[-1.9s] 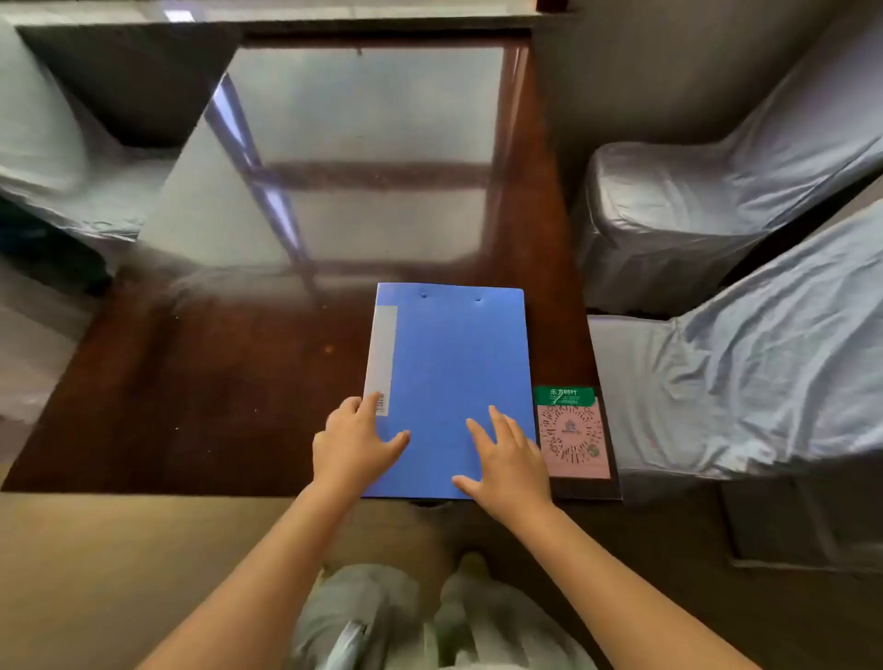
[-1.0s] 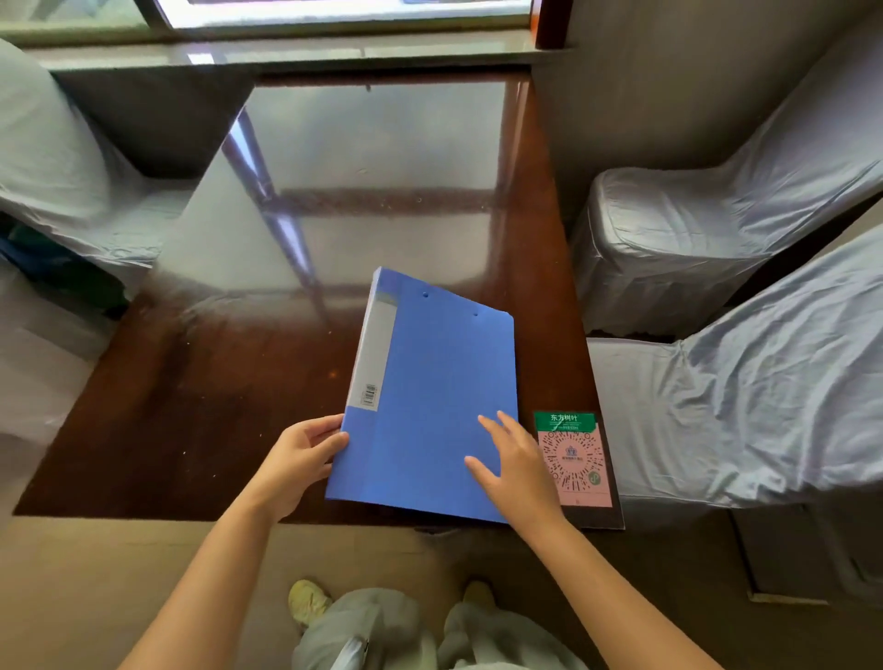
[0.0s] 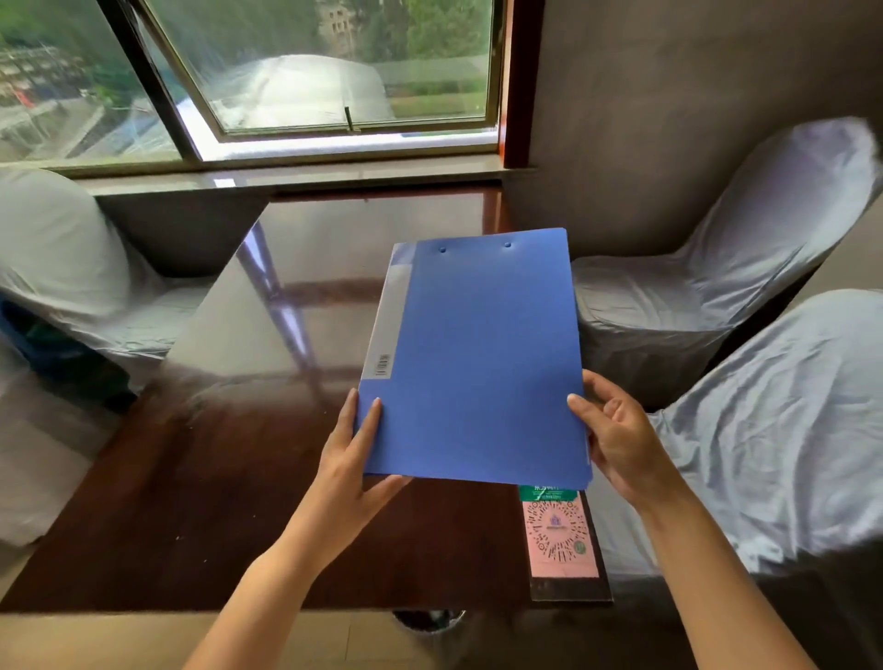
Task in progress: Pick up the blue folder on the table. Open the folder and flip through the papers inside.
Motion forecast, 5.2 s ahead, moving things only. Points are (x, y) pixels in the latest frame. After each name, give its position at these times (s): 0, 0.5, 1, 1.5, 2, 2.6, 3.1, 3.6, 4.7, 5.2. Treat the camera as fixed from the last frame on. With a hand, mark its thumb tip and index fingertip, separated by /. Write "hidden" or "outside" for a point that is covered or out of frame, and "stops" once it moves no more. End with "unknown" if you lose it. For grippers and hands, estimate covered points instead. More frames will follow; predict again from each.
blue folder: (476, 359) (424, 394) (383, 360) (374, 354) (367, 352) (369, 359) (355, 345) (355, 350) (357, 356) (354, 336)
clipped menu pages: hidden (490, 406) (497, 369) (493, 350) (476, 339) (425, 357) (400, 340) (406, 344) (403, 351) (400, 331)
left hand: (403, 476)/(365, 390) (329, 426)/(361, 414) (356, 466)/(343, 427) (363, 489)/(352, 449) (374, 485)/(367, 456) (359, 473)/(366, 435) (346, 477)/(334, 435) (347, 484)/(335, 438) (355, 477)/(359, 442) (347, 463)/(338, 424)
right hand: (566, 394)/(552, 370) (564, 422)/(558, 387) (585, 435)/(579, 384) (585, 420)/(595, 367) (515, 408)/(572, 350) (321, 472)/(321, 420) (574, 426)/(577, 359) (578, 412)/(575, 409) (296, 439)/(284, 381) (550, 376)/(567, 318)

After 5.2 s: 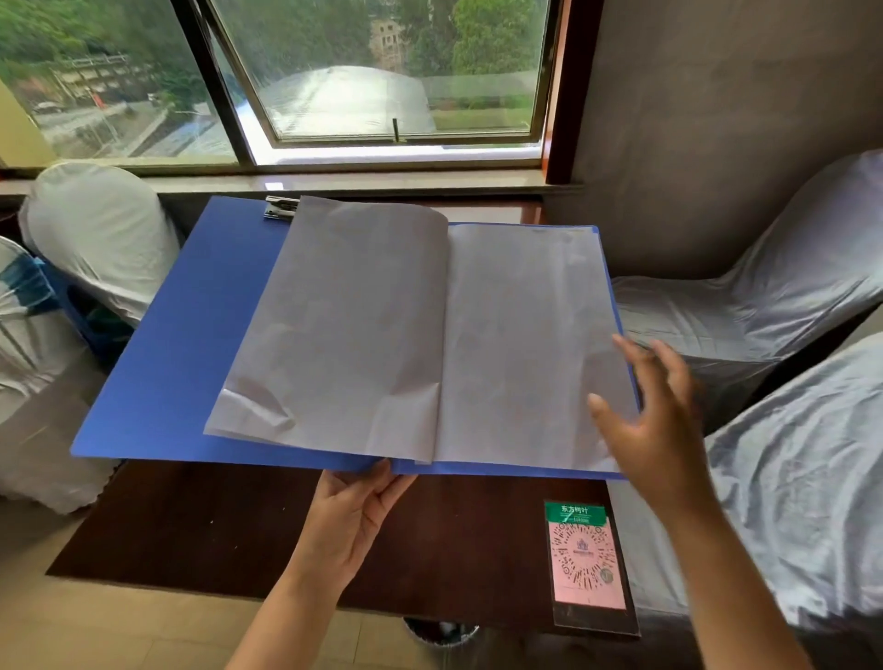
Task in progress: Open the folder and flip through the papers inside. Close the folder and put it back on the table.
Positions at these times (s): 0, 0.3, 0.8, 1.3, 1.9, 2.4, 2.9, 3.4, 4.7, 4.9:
blue folder: (397, 343) (410, 335) (400, 341) (395, 345) (392, 350) (389, 343) (403, 337) (429, 344) (447, 468) (443, 485)
left hand: (384, 466)/(377, 427) (389, 458)/(383, 419) (388, 458)/(381, 421) (385, 460)/(378, 420) (389, 461)/(382, 418) (372, 466)/(362, 417) (379, 466)/(373, 424) (345, 416)/(376, 397) (349, 515)/(361, 520) (354, 535)/(362, 541)
right hand: (591, 397)/(613, 340) (634, 438)/(629, 388) (621, 361)/(619, 350) (458, 363)/(450, 328) (395, 417)/(389, 368) (622, 400)/(646, 350) (624, 422)/(621, 374) (610, 443)/(609, 396) (525, 515)/(531, 513) (525, 531)/(529, 534)

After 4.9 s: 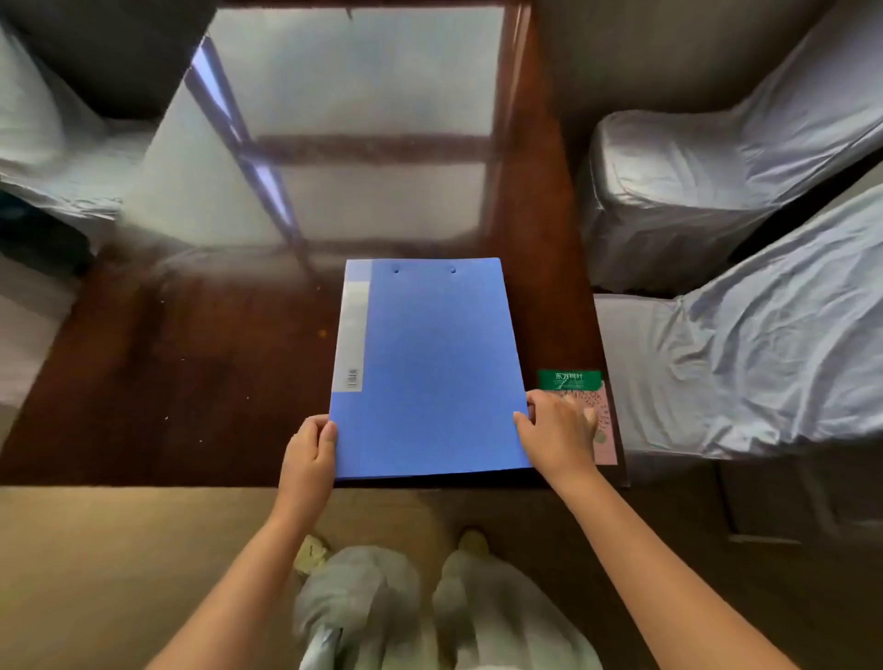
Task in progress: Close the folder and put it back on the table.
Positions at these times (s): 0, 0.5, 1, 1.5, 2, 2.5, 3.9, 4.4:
blue folder: (428, 363) (423, 368) (427, 356) (438, 367) (445, 369) stops
left hand: (332, 422)/(342, 427) (379, 520)/(381, 451) (385, 496)/(389, 437) (386, 503)/(398, 451) (390, 504)/(405, 455) (393, 504)/(410, 453) (394, 499)/(406, 458) (395, 500)/(406, 460)
right hand: (519, 404)/(523, 405) (482, 489)/(476, 433) (476, 481)/(478, 422) (505, 498)/(502, 451) (517, 497)/(513, 454) (520, 494)/(516, 454) (520, 493)/(518, 452) (519, 491)/(515, 443)

